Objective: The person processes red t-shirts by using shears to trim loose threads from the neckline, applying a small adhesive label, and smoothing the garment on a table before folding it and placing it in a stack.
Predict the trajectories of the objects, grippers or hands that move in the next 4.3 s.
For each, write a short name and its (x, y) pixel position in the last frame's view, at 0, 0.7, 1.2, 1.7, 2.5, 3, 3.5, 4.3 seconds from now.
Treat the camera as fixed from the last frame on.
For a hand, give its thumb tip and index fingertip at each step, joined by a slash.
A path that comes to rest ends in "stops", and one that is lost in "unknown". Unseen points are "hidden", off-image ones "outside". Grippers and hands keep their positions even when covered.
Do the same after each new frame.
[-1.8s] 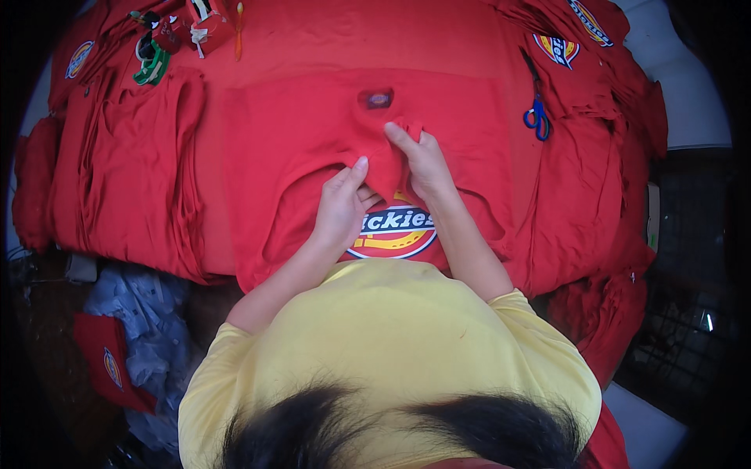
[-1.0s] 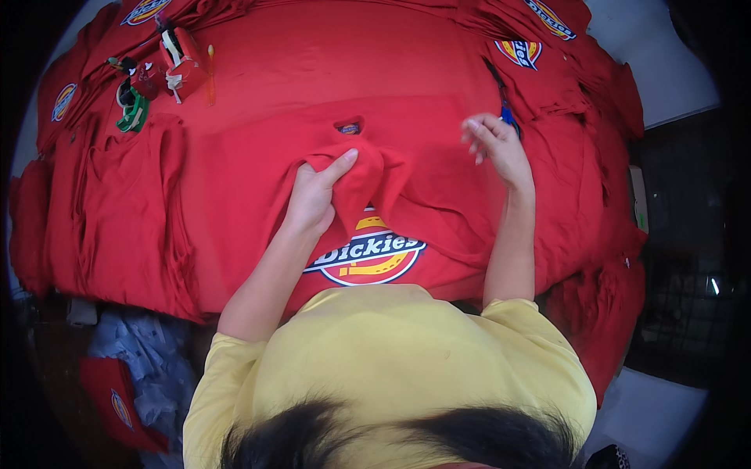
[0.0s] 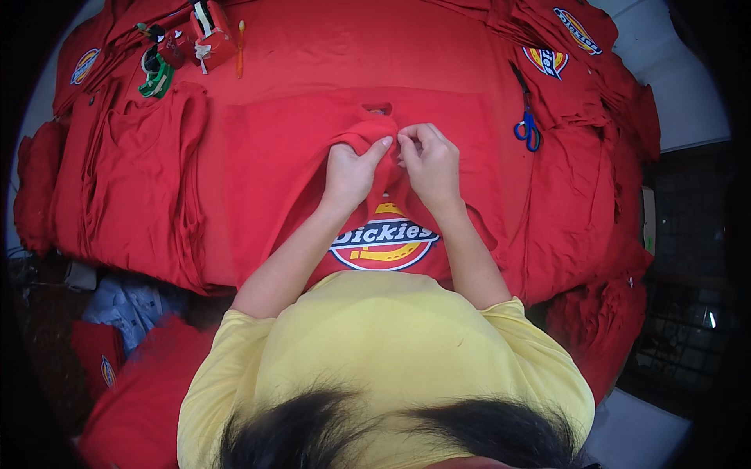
blue-handled scissors: (527, 117) (527, 117) (515, 139) (405, 181) (397, 180) (403, 180) (414, 174) (515, 115)
left hand: (388, 140)/(387, 137) (374, 134)/(372, 127) (365, 122)/(365, 114) (359, 121)/(359, 114) (354, 111)/(355, 105) (359, 115)/(358, 108) (357, 114)/(355, 108) (248, 247)/(233, 236)
right hand: (404, 136)/(403, 136) (484, 113)/(482, 111) (516, 148)/(522, 139) (445, 199)/(400, 179) (428, 202)/(402, 193) (420, 207)/(406, 184) (433, 195)/(419, 176) (496, 260)/(508, 248)

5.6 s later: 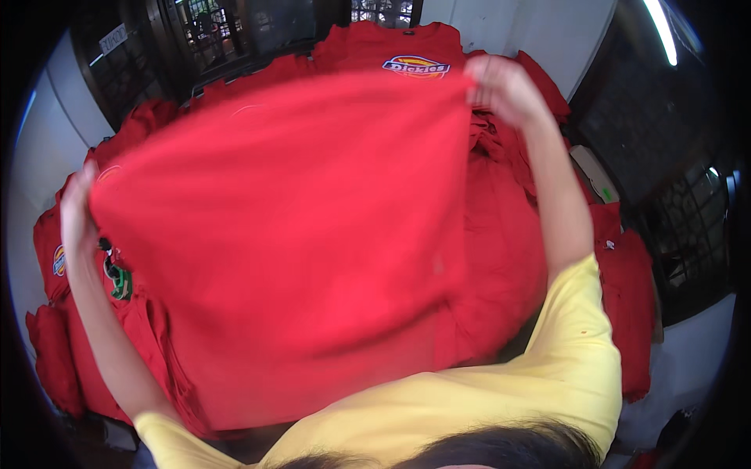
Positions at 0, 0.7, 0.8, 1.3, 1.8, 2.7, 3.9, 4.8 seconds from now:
red Dickies tank top: (299, 229) (421, 69) stops
left hand: (89, 192)/(95, 184) (361, 95)/(342, 87) (390, 137)/(390, 141) (404, 454)/(466, 380) (221, 433)/(211, 319) (244, 390)/(244, 276) (201, 450)/(154, 371) (335, 322)/(335, 298)
right hand: (474, 90)/(467, 89) (508, 64)/(518, 58) (486, 88)/(498, 79) (506, 102)/(495, 89) outside/(516, 422) (387, 237)/(381, 179) unknown

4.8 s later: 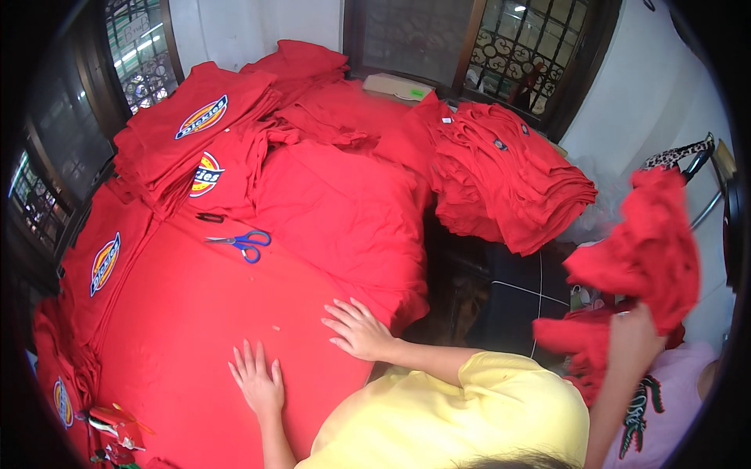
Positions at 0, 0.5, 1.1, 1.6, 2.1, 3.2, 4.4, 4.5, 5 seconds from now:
left hand: (273, 363)/(257, 346) (273, 364)/(258, 347) (273, 366)/(258, 349) (261, 367)/(248, 350) (243, 367)/(229, 362) (223, 385)/(213, 379) (231, 373)/(216, 371) (231, 374)/(216, 372) (187, 393)/(175, 402)
right hand: (333, 341)/(326, 319) (333, 342)/(326, 320) (334, 344)/(325, 322) (479, 140)/(497, 122) (469, 169)/(480, 155) (499, 163)/(507, 153) (284, 187)/(278, 175) stops

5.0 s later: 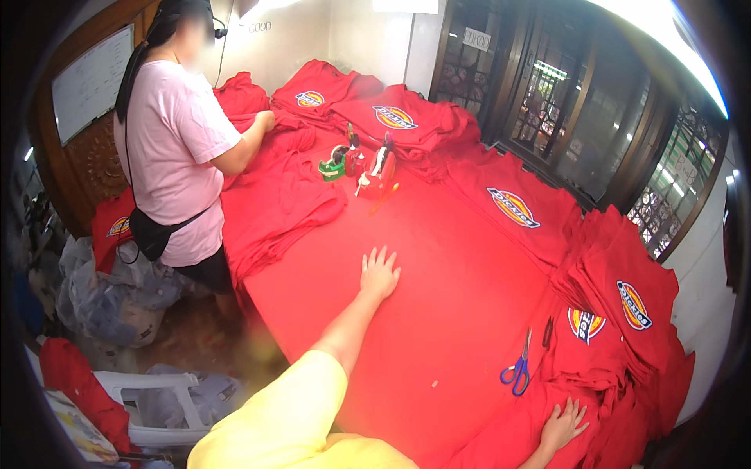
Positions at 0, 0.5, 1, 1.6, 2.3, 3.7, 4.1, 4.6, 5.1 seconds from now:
red Dickies tank top: (528, 434) (528, 434) (528, 434) (528, 434) (522, 442) (485, 419) (346, 360) (336, 377) (270, 407)
right hand: (558, 411)/(571, 404) (561, 416)/(570, 409) (556, 412)/(568, 404) (558, 401)/(570, 392) (574, 341)/(583, 330) (402, 397)/(413, 387) (422, 340)/(424, 337) (398, 412)/(410, 414) outside

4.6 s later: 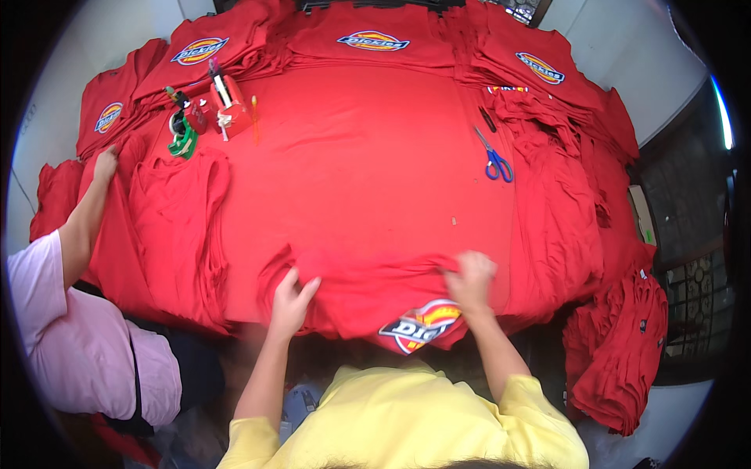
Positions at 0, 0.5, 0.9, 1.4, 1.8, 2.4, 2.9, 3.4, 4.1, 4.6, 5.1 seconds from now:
red Dickies tank top: (375, 299) (388, 380) (417, 361) (403, 343) (409, 305) (390, 244) (388, 235) (392, 241) (386, 246) stops
left hand: (318, 283)/(313, 273) (293, 372)/(334, 336) (285, 370)/(315, 327) (264, 342)/(286, 323) (213, 299)/(224, 272) (305, 170)/(317, 169) (290, 143)/(303, 148) (389, 215)/(394, 224) (408, 270)/(403, 230) (399, 261)/(397, 232) (412, 280)/(405, 237)
right hand: (451, 271)/(461, 263) (507, 384)/(492, 384) (526, 366)/(511, 343) (542, 334)/(514, 322) (593, 287)/(580, 281) (481, 166)/(455, 170) (469, 143)/(453, 145) (407, 240)/(402, 217) (413, 281)/(394, 234) (415, 257)/(398, 245) (411, 263)/(394, 246)

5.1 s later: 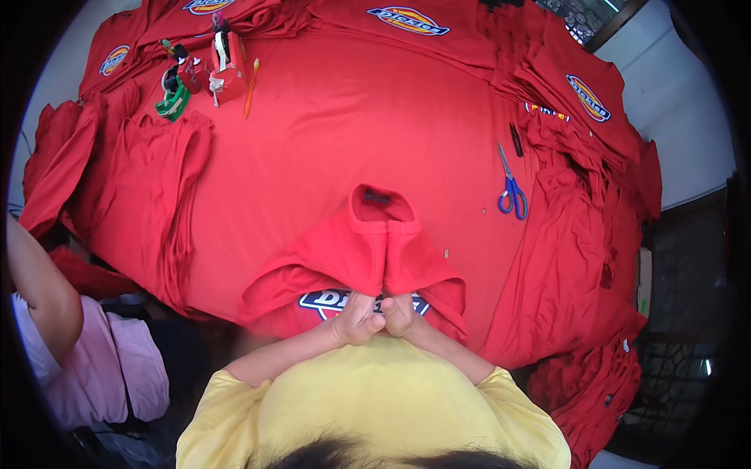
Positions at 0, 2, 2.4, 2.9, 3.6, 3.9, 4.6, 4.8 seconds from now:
red Dickies tank top: (366, 270) (371, 210) (365, 214) (396, 236) (393, 239) (396, 237) (365, 225) (369, 236)
left hand: (379, 320)/(385, 263) (275, 217)/(261, 202) (296, 230)/(291, 228) (347, 247)/(342, 239) (338, 252)/(348, 239) (347, 259)/(345, 253) (373, 229)/(381, 205) (369, 252)/(375, 241)
right hand: (383, 299)/(371, 271) (408, 92)/(406, 86) (393, 82)/(390, 74) (364, 266)/(361, 253) (363, 266)/(367, 254) (365, 261)/(367, 253) (380, 238)/(374, 233) (446, 239)/(432, 233)

